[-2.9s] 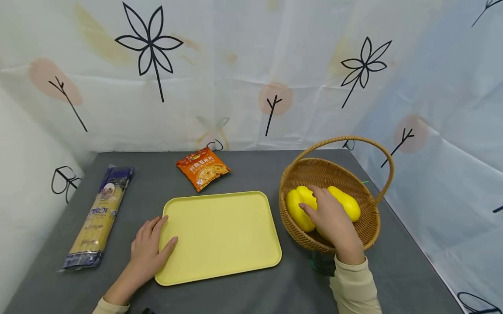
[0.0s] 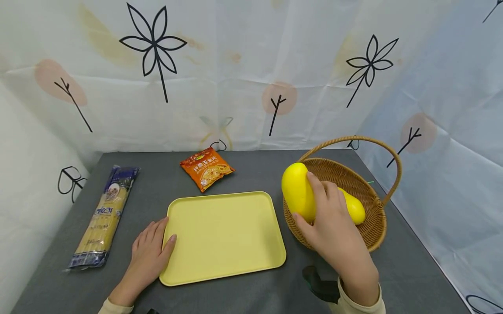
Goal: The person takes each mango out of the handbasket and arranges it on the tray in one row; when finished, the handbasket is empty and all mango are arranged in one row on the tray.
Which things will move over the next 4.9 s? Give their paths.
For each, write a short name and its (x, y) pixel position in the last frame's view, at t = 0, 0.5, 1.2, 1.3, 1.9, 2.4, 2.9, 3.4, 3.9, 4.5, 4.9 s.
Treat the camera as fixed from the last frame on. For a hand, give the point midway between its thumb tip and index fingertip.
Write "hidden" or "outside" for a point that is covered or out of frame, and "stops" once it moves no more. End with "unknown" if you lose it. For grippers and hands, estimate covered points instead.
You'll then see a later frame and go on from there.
yellow mango: (300, 193) (255, 206) (197, 215) (192, 216) (185, 216) (179, 216) stops
right hand: (300, 196) (255, 209) (197, 209) (192, 210) (183, 210) (178, 211) (178, 213) (179, 215) (186, 213) (247, 212) (311, 206)

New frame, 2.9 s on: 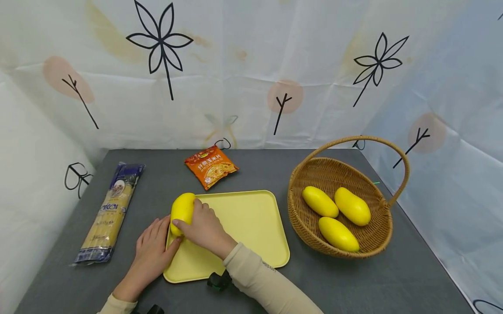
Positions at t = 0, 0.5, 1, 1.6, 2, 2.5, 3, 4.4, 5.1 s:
yellow mango: (339, 235) (339, 235) (339, 235) (339, 235) (339, 235) (339, 234) (337, 234) (330, 220) (302, 212)
right hand: (183, 211) (183, 213) (190, 211) (252, 211) (316, 206) (328, 216) (329, 227) (333, 215) (304, 214)

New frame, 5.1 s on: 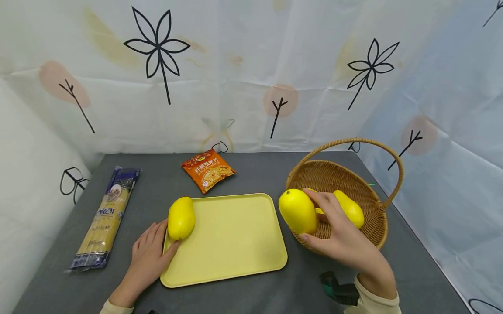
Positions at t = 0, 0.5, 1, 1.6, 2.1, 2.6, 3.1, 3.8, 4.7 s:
yellow mango: (299, 212) (264, 217) (243, 218) (216, 209) (209, 211) (211, 225) (207, 218) (205, 214) (203, 214)
right hand: (300, 215) (266, 215) (239, 217) (210, 209) (206, 212) (209, 229) (201, 225) (202, 218) (199, 219)

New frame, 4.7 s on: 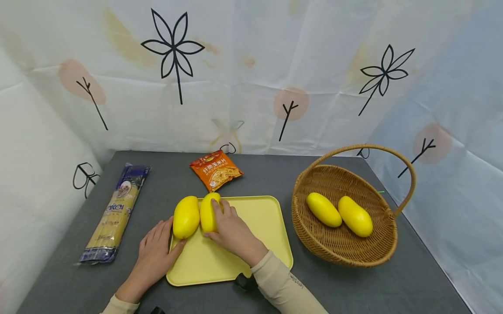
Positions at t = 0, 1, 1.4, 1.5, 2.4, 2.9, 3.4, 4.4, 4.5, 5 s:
yellow mango: (355, 216) (355, 216) (355, 216) (355, 216) (355, 216) (355, 216) (355, 217) (356, 207) (356, 206) (348, 208)
right hand: (206, 218) (206, 221) (207, 221) (209, 221) (299, 221) (335, 197) (338, 203) (341, 195) (340, 194) (333, 195)

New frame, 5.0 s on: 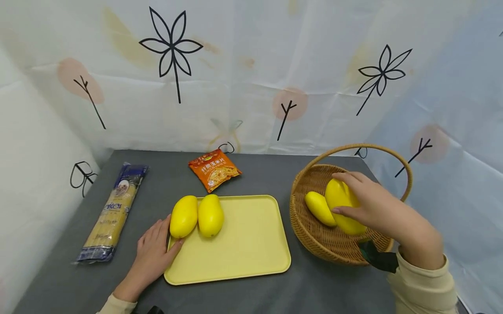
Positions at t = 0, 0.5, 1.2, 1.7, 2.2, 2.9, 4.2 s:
yellow mango: (346, 207) (298, 209) (244, 218) (239, 219) (240, 218) (239, 217) (234, 213)
right hand: (331, 194) (287, 202) (235, 208) (234, 205) (235, 205) (239, 220) (234, 215)

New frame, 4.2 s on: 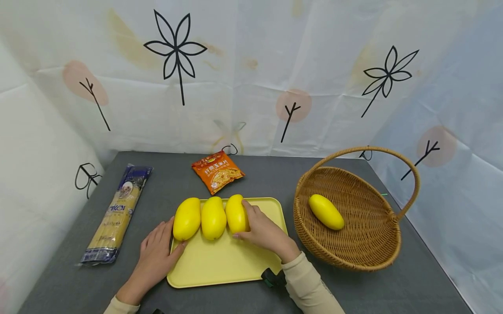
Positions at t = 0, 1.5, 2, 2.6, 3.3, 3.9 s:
right hand: (237, 218) (287, 222) (332, 200) (317, 193) (315, 199) (314, 202)

